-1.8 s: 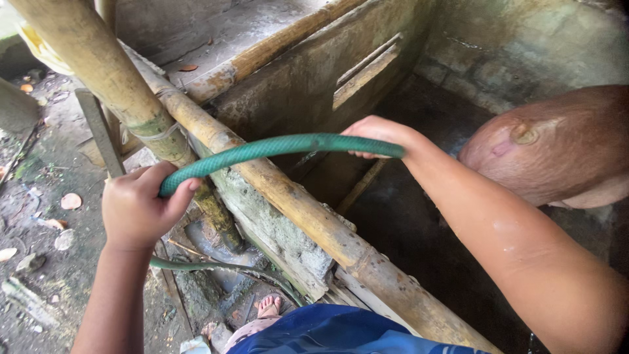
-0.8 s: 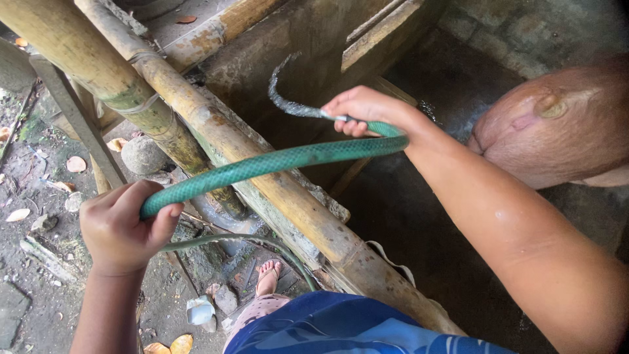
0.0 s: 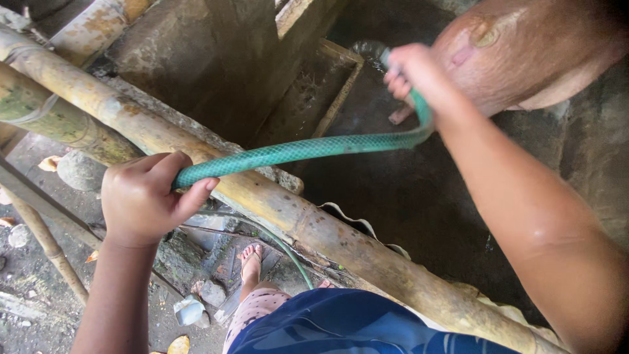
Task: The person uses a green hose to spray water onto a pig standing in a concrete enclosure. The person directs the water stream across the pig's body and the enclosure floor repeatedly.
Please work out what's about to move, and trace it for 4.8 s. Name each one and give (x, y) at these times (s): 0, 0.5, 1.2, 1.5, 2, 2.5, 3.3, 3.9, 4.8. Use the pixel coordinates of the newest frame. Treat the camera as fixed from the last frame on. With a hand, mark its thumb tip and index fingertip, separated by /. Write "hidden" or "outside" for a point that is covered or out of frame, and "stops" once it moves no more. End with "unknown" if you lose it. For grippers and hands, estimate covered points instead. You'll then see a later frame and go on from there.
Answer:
green garden hose: (310, 148) (338, 155) (351, 170) (360, 168) (345, 178) (340, 161) (398, 181) (444, 195) (487, 218)
left hand: (216, 172)/(185, 174) (281, 179)/(252, 169) (296, 186)/(269, 173) (287, 186)/(258, 178) (284, 182)/(251, 178) (281, 170)/(248, 171) (377, 179)/(343, 169) (445, 198)/(409, 184) (473, 212)/(435, 201)
right hand: (386, 59)/(388, 65) (405, 150)/(405, 158) (409, 176)/(409, 179) (454, 98)/(453, 99) (417, 155)/(416, 162) (398, 177)/(400, 185) (446, 203)/(443, 208) (473, 241)/(472, 243) (593, 250)/(586, 251)

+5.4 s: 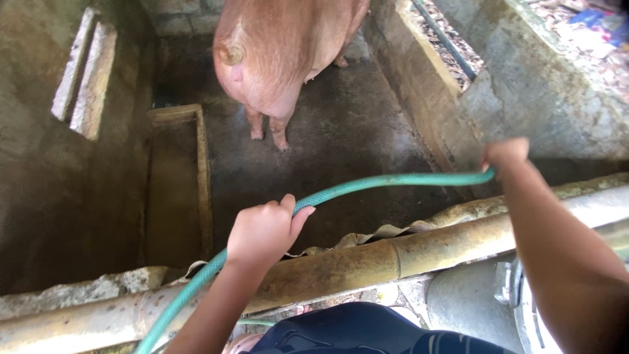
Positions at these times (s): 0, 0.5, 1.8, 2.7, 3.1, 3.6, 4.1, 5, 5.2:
green garden hose: (378, 181) (381, 174) (278, 155) (237, 195) (240, 195) (204, 204) (230, 190) (269, 187) (278, 181)
left hand: (313, 209)/(284, 218) (320, 197)/(291, 205) (192, 208)/(148, 226) (137, 251)/(91, 267) (138, 260)/(94, 272) (86, 261)/(40, 267) (119, 237)/(74, 248) (180, 222)/(141, 233) (190, 224)/(154, 233)
right hand: (485, 140)/(480, 144) (465, 179)/(463, 182) (372, 130)/(371, 133) (328, 190)/(329, 193) (341, 149)/(339, 146) (303, 181)/(299, 182) (318, 212)/(316, 211) (355, 173)/(352, 169) (389, 117)/(402, 105)

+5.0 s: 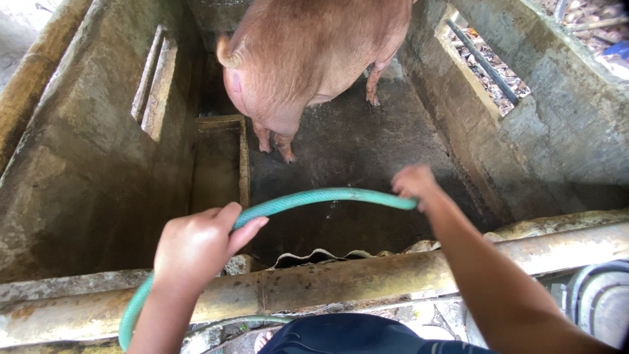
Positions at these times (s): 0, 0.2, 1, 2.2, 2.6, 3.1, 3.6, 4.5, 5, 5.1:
green garden hose: (324, 195) (336, 189) (371, 194) (379, 187) (380, 181) (377, 179) (377, 179) (376, 188) stops
left hand: (262, 222)/(227, 229) (270, 224)/(238, 231) (310, 231)/(266, 238) (332, 211)/(301, 218) (336, 206)/(307, 212) stops
right hand: (398, 186)/(394, 182) (437, 134)/(450, 124) (448, 129)/(445, 122) (472, 111)/(471, 103) (469, 106)/(469, 99) (467, 101)/(467, 93) (466, 101)/(466, 93) (451, 144)/(449, 139) (463, 121)/(462, 114) (463, 118)/(463, 111)

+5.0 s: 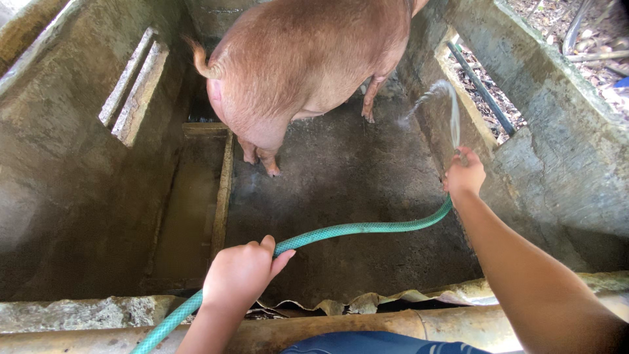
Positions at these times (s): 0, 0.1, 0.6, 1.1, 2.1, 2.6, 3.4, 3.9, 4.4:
right hand: (456, 158)/(457, 149) (456, 155)/(457, 147) (456, 153)/(458, 144) (454, 160)/(454, 151) (450, 168)/(450, 160) (454, 164)/(455, 155) (454, 163)/(455, 155) (443, 179)/(442, 172) (457, 153)/(459, 146)

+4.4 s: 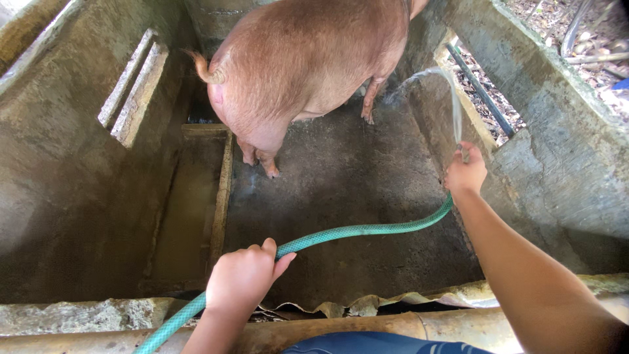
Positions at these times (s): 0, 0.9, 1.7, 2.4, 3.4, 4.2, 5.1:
green garden hose: (354, 230) (356, 235) (357, 234) (356, 237) (354, 240) (384, 197) (398, 214)
left hand: (292, 258)/(260, 266) (295, 261)/(262, 270) (295, 261)/(262, 269) (295, 263)/(263, 270) (293, 264)/(262, 270) (328, 221)/(292, 220) (340, 240)/(309, 235)
right hand: (456, 153)/(458, 146) (452, 159)/(453, 150) (454, 156)/(455, 147) (452, 164)/(453, 154) (451, 171)/(453, 163) (464, 148)/(464, 142) (494, 145)/(495, 139)

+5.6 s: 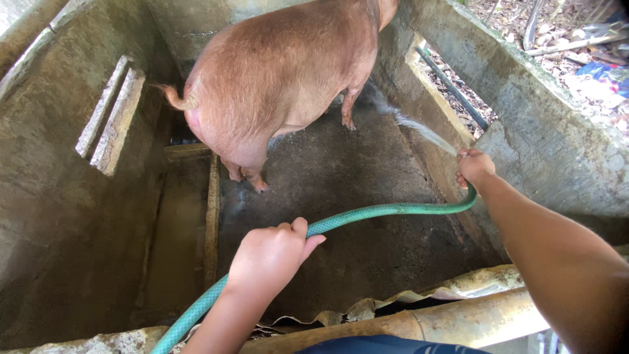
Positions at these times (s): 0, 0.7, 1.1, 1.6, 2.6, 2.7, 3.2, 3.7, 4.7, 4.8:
green garden hose: (381, 210) (370, 211) (370, 210) (369, 209) (362, 187) (361, 183) (379, 223) (370, 190) (366, 235) (359, 232)
left hand: (321, 241)/(291, 242) (311, 247)/(282, 250) (309, 246)/(281, 251) (309, 245)/(281, 249) (300, 233)/(273, 242) (300, 230)/(273, 240) (320, 255)/(291, 261) (306, 230)/(279, 239) (307, 261)/(278, 264) (298, 262)/(267, 266)
right hand: (460, 154)/(458, 153) (456, 129)/(455, 123) (454, 131)/(453, 127) (454, 132)/(452, 125) (467, 74)/(470, 64) (467, 73)/(469, 64) (448, 173)/(446, 178) (486, 98)/(490, 91) (453, 197)/(450, 201) (455, 182)/(455, 174)

